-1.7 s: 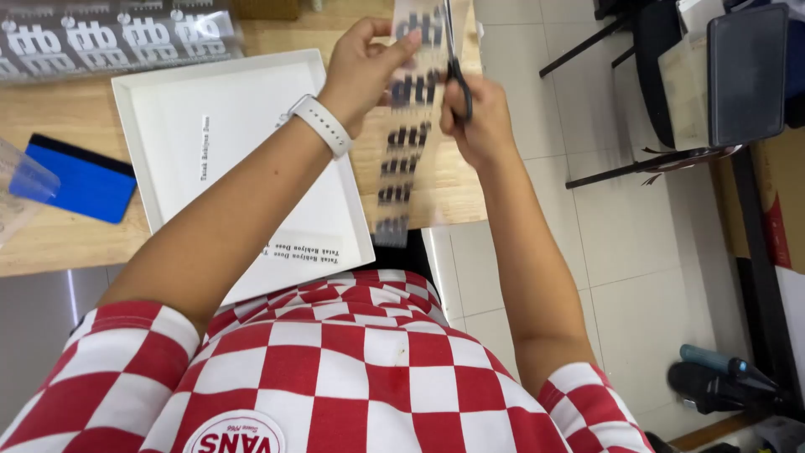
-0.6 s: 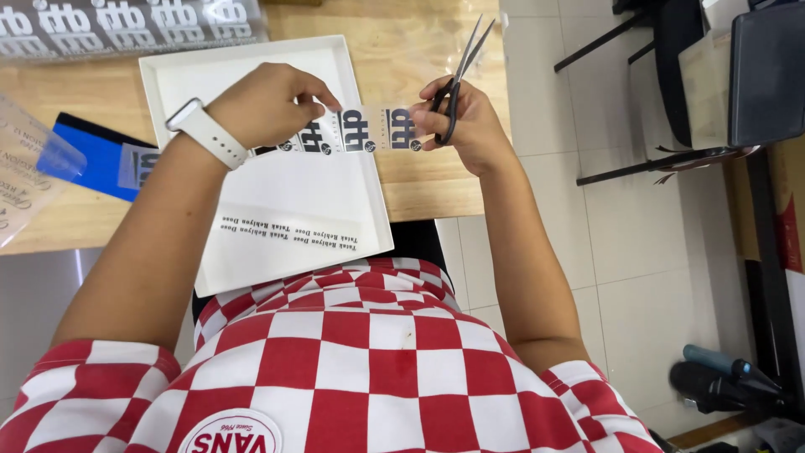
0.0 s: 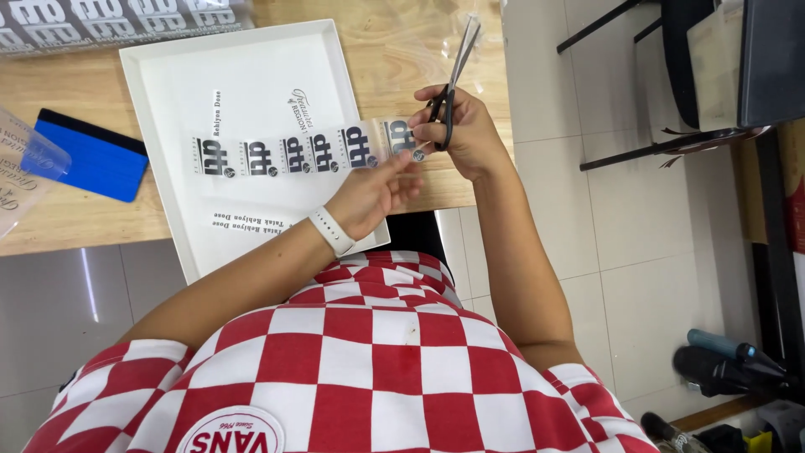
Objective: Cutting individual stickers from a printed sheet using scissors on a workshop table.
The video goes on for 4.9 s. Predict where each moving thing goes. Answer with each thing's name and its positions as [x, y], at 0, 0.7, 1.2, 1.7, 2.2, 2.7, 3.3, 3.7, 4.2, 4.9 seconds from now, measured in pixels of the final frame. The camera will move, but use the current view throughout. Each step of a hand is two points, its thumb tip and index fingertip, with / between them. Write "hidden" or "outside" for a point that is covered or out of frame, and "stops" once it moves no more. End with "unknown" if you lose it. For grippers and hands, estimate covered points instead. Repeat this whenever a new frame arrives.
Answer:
black-handled scissors: [450, 88] [431, 169] [432, 166] [439, 170] [442, 171] [445, 172] [445, 178] [443, 180] [450, 180] [443, 167]
clear strip of dti logo stickers: [314, 151] [324, 147] [328, 152] [349, 122] [351, 119] [353, 115] [371, 78] [374, 73] [382, 82] [371, 112]
left hand: [407, 153]/[420, 164] [419, 132]/[414, 140] [423, 133]/[421, 150] [406, 120]/[404, 120] [407, 120]/[412, 117] [406, 117]/[410, 116] [418, 112]/[413, 97] [414, 109]/[416, 98] [422, 125]/[416, 111] [430, 135]/[416, 137]
right hand: [413, 133]/[420, 97] [407, 192]/[411, 181] [405, 183]/[412, 179] [416, 194]/[417, 175] [423, 199]/[417, 174] [420, 201]/[424, 176] [432, 213]/[424, 188] [435, 214]/[423, 191] [438, 217]/[428, 189] [416, 184]/[419, 173]

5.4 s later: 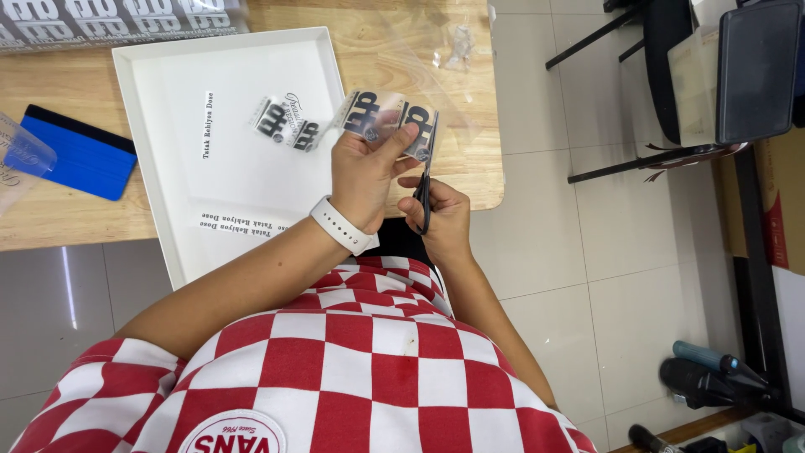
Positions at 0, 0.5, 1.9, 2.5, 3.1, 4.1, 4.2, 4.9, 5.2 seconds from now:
black-handled scissors: [425, 176] [436, 187] [440, 189] [443, 182] [437, 182] [445, 189] stops
clear strip of dti logo stickers: [355, 116] [382, 95] [381, 105] [380, 128] [375, 117] [396, 81] [396, 82] [413, 102] [413, 104]
left hand: [414, 126]/[402, 120] [420, 150]/[405, 121] [416, 140]/[413, 123] [430, 147]/[419, 139] [420, 136]/[407, 117] [423, 128]/[418, 87] [421, 129]/[421, 62] [432, 141]/[434, 91] [433, 142]/[430, 96]
right hand: [395, 197]/[403, 183] [425, 222]/[413, 203] [435, 225]/[418, 205] [429, 195]/[412, 183] [414, 197]/[411, 183] [430, 223]/[423, 200] [430, 223]/[424, 202] [441, 221]/[421, 203] [434, 216]/[417, 196]

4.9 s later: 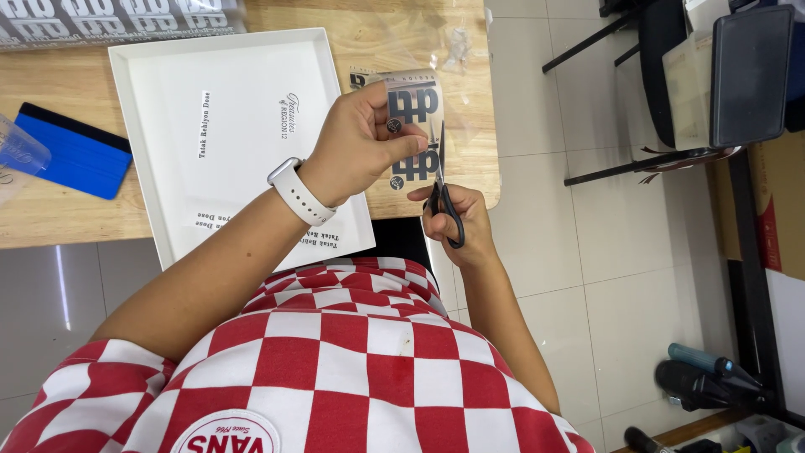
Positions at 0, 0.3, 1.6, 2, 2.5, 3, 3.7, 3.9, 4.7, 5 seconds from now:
black-handled scissors: [441, 186] [440, 185] [439, 190] [436, 204] [425, 204] [425, 203] [426, 204] [427, 205] [472, 224] [453, 169]
clear strip of dti logo stickers: [410, 103] [410, 105] [419, 100] [417, 127] [407, 137] [407, 139] [417, 145] [419, 152] [410, 161] [399, 167]
left hand: [429, 142]/[431, 92] [429, 143]/[427, 97] [416, 151]/[430, 78] [389, 161]/[439, 111] [372, 174]/[431, 128] [374, 177]/[432, 126] [380, 181]/[441, 136] [382, 188]/[443, 141] [366, 227]/[415, 176] [357, 236]/[405, 202]
right hand: [437, 222]/[417, 204] [430, 216]/[413, 197] [428, 224]/[415, 201] [435, 243]/[419, 221] [419, 246]/[411, 220] [420, 246]/[414, 217] [419, 247]/[414, 218] [420, 248]/[414, 218] [494, 266]/[446, 237] [413, 173]/[435, 160]

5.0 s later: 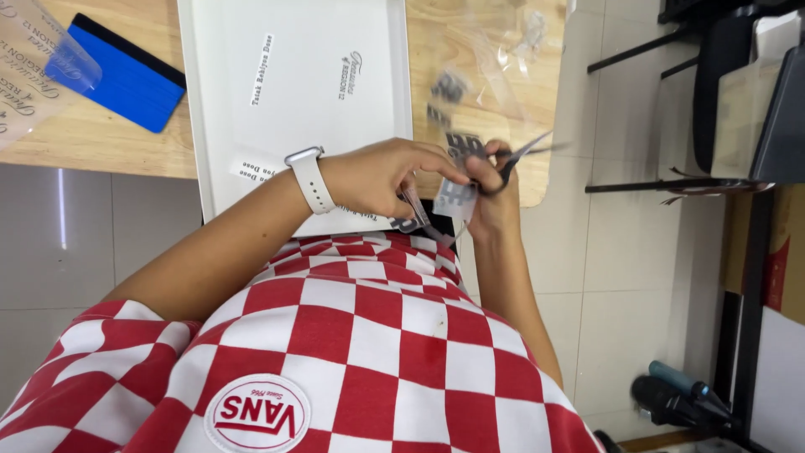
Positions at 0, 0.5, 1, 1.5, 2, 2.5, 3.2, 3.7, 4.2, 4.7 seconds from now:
black-handled scissors: [509, 160] [541, 108] [619, 78] [521, 147] [526, 132] [526, 132] [517, 143] [523, 140] [521, 139] [511, 150]
clear strip of dti logo stickers: [459, 148] [474, 111] [482, 85] [466, 69] [452, 71] [459, 74] [479, 37] [475, 41] [474, 39] [485, 11]
single dti logo sticker: [410, 214] [340, 160] [337, 152] stops
left hand: [409, 214]/[466, 187] [317, 147]/[353, 151] [516, 139]/[510, 137] [529, 85]/[517, 98] [524, 84]/[513, 96] [527, 86]/[515, 97] [536, 73]/[528, 80] [527, 77]/[523, 83] [531, 73]/[526, 82] [529, 63]/[514, 74]
right hand: [468, 157]/[490, 147] [477, 129]/[505, 107] [563, 81]/[584, 51] [493, 163]/[487, 136] [494, 146]/[494, 121] [493, 149]/[492, 122] [484, 168]/[491, 142] [494, 166]/[489, 135] [491, 163]/[488, 136] [493, 188]/[480, 152]

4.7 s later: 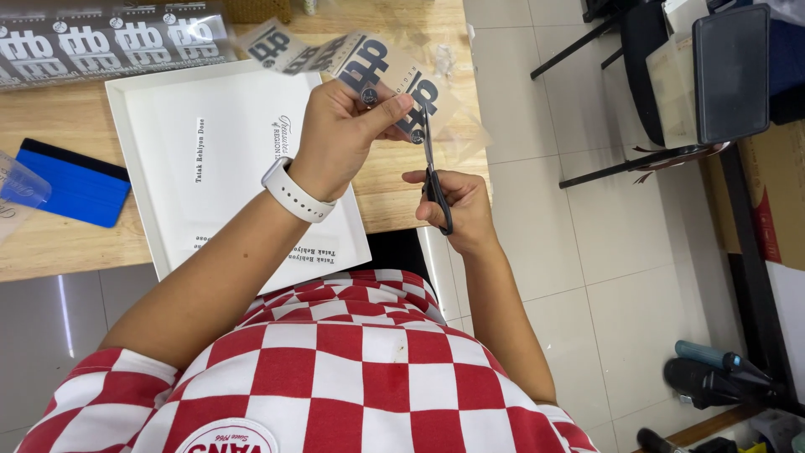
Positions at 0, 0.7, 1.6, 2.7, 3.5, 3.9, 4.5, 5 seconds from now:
clear strip of dti logo stickers: [358, 65] [379, 63] [363, 99] [365, 101] [371, 77] [377, 80] [379, 82] [376, 88]
left hand: [410, 99]/[403, 110] [417, 109]/[404, 106] [408, 126]/[403, 130] [414, 128]/[406, 133] [402, 119]/[387, 91] [404, 130]/[395, 101] [406, 133]/[395, 112] [397, 106]/[388, 105]
right hand: [420, 211]/[409, 180] [420, 221]/[408, 192] [412, 196]/[406, 174] [401, 188]/[407, 170] [414, 212]/[396, 193] [414, 211]/[400, 196] [411, 216]/[405, 194] [413, 219]/[403, 197]

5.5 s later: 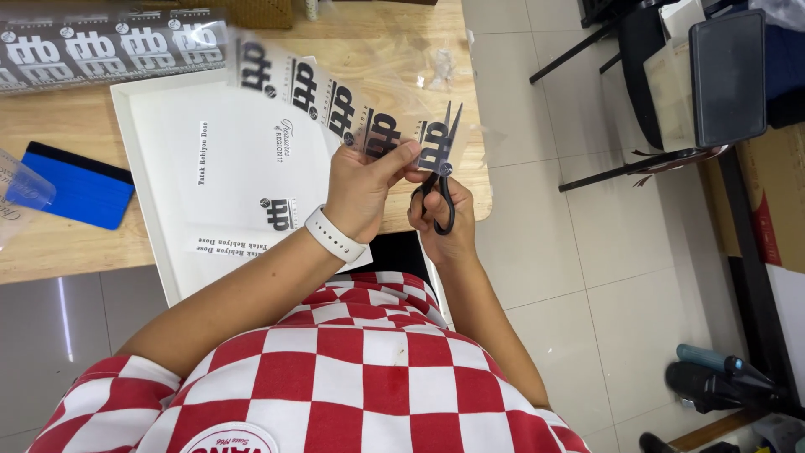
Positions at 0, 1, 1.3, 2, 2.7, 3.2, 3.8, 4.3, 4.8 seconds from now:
black-handled scissors: [441, 171] [431, 175] [427, 179] [423, 181] [422, 183] [420, 191] [420, 188] stops
clear strip of dti logo stickers: [342, 111] [365, 103] [362, 85] [366, 82] [364, 82] [370, 86] [376, 96] [387, 102] [391, 96]
left hand: [422, 146]/[410, 144] [399, 121]/[381, 115] [392, 117]/[377, 97] [392, 122]/[381, 105] [389, 121]/[376, 104] [389, 127]/[382, 94] [395, 134]/[389, 109] [397, 133]/[380, 67] [404, 142]/[396, 85]
right hand: [431, 189]/[411, 176] [409, 196]/[409, 181] [412, 209]/[405, 189] [422, 214]/[402, 202] [412, 215]/[399, 195] [409, 224]/[401, 205] [408, 221]/[400, 201] [411, 227]/[402, 201] [411, 214]/[405, 197]

